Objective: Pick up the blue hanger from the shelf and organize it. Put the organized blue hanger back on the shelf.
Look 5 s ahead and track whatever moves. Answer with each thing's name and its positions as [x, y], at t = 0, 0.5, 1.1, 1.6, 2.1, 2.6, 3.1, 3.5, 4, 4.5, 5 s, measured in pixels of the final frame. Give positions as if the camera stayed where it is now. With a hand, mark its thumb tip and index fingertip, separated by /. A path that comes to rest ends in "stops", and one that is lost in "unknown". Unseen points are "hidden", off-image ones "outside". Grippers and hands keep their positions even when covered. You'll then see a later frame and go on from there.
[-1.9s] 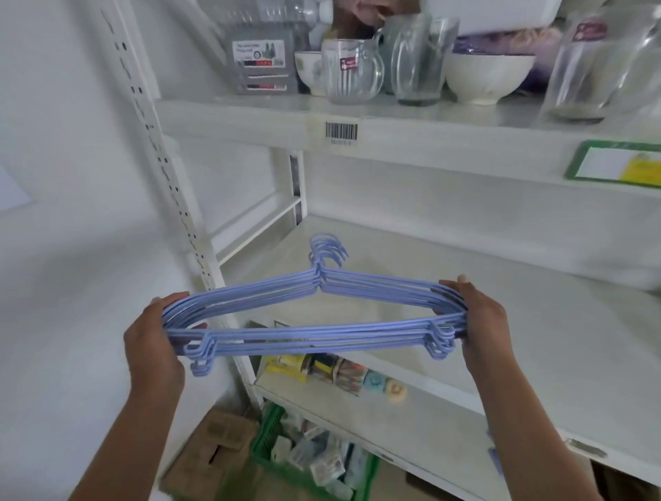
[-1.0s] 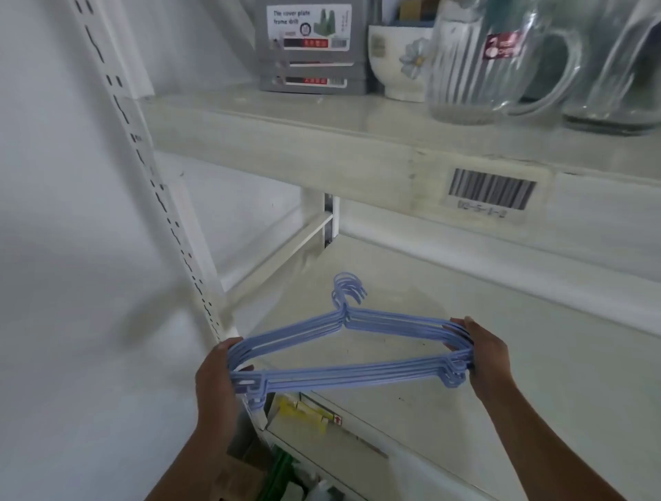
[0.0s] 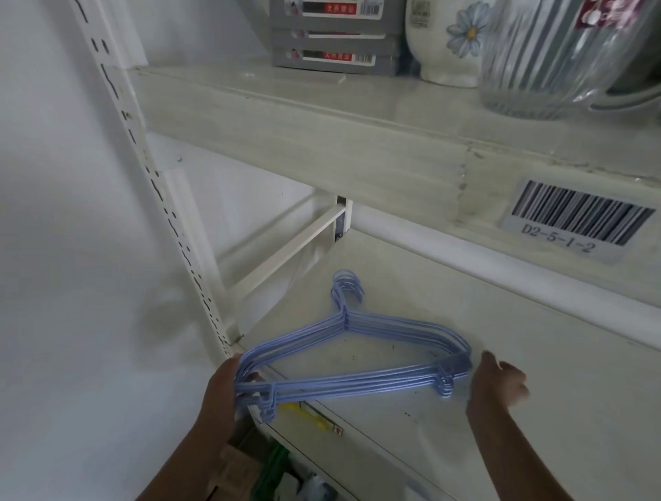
bunch of blue plastic hangers: [349, 354] [334, 353] [343, 328] [342, 313] [343, 313] [347, 310] [336, 321] [301, 352] [301, 352] hidden hidden
left hand: [238, 364]/[252, 357] [251, 365]/[264, 363] [287, 360]/[285, 351] [282, 375]/[292, 351] [283, 378]/[296, 355] [298, 361]/[295, 333] [300, 319]/[292, 313] [241, 356]/[247, 323] outside unknown
right hand: [481, 354]/[485, 371] [378, 368]/[381, 367] [378, 350]/[377, 348] [362, 327]/[374, 328] [361, 323]/[366, 328] [358, 332]/[370, 330] [376, 308]/[396, 303] [314, 305]/[326, 300] [85, 445]/[111, 413] unknown

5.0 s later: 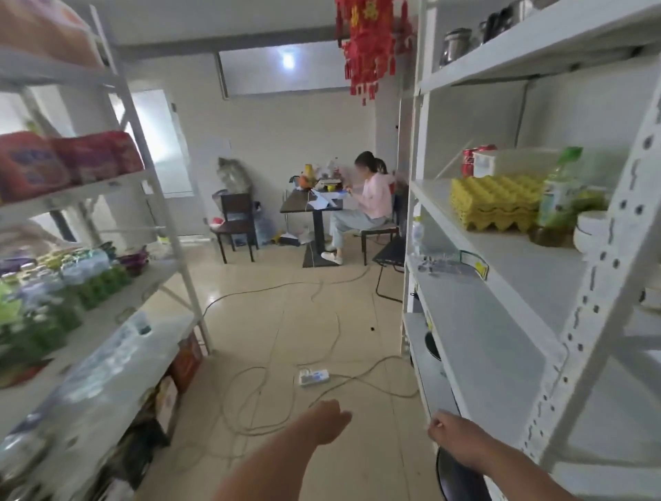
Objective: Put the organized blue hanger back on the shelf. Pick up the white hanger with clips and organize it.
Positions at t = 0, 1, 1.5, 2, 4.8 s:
white clip hanger: hidden hidden hidden [420, 234] [426, 248]
left hand: [346, 411]/[331, 415] [355, 297]/[349, 302] [363, 257]/[356, 264] [384, 246]/[380, 252] [431, 265]/[437, 267]
right hand: [430, 426]/[435, 438] [403, 293]/[408, 301] [393, 255]/[401, 262] [414, 255]/[417, 262] [433, 269]/[432, 271]

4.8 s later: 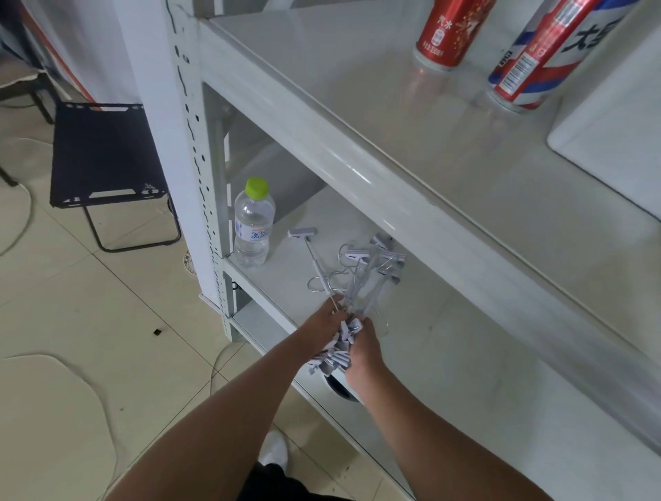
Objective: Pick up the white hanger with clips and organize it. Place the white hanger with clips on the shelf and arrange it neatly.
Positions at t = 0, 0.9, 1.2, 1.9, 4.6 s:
white clip hanger: [323, 279] [380, 299] [485, 395] outside hidden
white clip hanger: hidden [436, 345] [547, 469] outside hidden
white clip hanger: [362, 284] [419, 317] [521, 417] outside hidden
left hand: [347, 314]/[351, 303] [411, 337]/[412, 342] [490, 446]/[499, 446] outside outside
right hand: [351, 316]/[345, 317] [408, 349]/[389, 346] [502, 457]/[477, 449] outside unknown

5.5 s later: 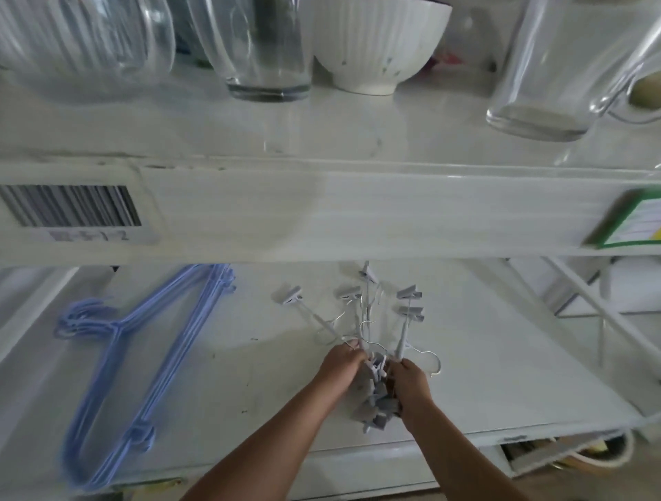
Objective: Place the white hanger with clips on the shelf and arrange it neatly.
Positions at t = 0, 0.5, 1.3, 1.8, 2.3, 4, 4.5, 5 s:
white clip hanger: [328, 329] [323, 322] [316, 295] [278, 328] [255, 342] [255, 358] stops
white clip hanger: [402, 343] [402, 347] [404, 346] [405, 342] [404, 349] [336, 299] [295, 345] [288, 343]
white clip hanger: [398, 359] [396, 364] [396, 362] [397, 359] [399, 362] [438, 359] stops
left hand: [368, 351]/[369, 359] [365, 347]/[366, 355] [337, 341]/[344, 335] [302, 358]/[300, 348] [259, 376]/[268, 379] [254, 409]/[257, 424] [252, 398]/[258, 391] [260, 403]/[262, 406]
right hand: [390, 366]/[386, 378] [393, 364]/[385, 376] [399, 365]/[391, 380] [396, 364]/[387, 377] [397, 372]/[391, 384] [341, 337]/[338, 348] [299, 370]/[294, 376] [296, 373]/[287, 373]

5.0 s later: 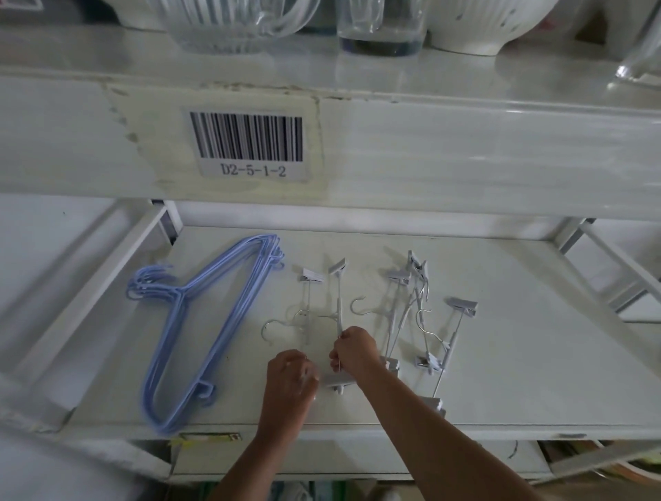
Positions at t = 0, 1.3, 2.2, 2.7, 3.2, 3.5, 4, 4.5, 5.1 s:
white clip hanger: [393, 320] [443, 323] [435, 325] [391, 317] [374, 327] stops
white clip hanger: [450, 347] [450, 347] [450, 347] [450, 347] [450, 347] [450, 347] [504, 349] [519, 314] [408, 324]
right hand: [345, 349]/[336, 349] [469, 373]/[469, 355] [466, 370]/[463, 374] [398, 353]/[403, 362] [375, 375]/[381, 383] [467, 347]/[470, 348] [507, 387]/[501, 396] [510, 341]/[503, 350] [419, 357]/[417, 368]

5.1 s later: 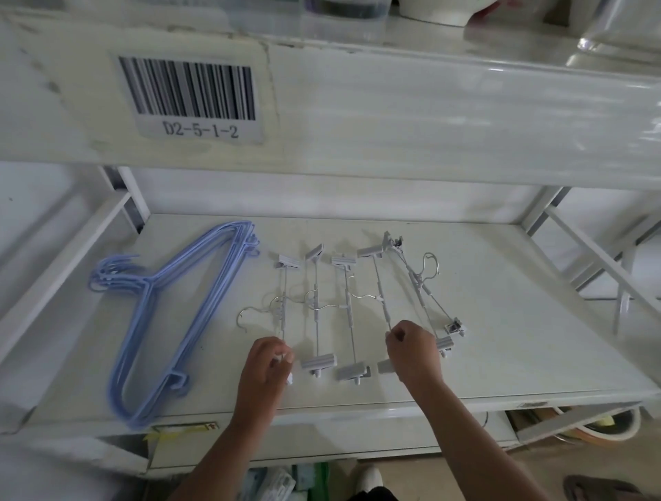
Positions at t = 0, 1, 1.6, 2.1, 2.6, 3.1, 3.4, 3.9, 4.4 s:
white clip hanger: [417, 288] [417, 288] [418, 293] [424, 298] [425, 309] [407, 311] stops
right hand: [396, 337]/[394, 348] [387, 342]/[388, 354] [444, 348]/[443, 354] [457, 363]/[447, 363] [453, 374]/[441, 374] [429, 371]/[428, 373] [421, 375]/[423, 377] [423, 370]/[427, 357] [467, 335]/[482, 332]

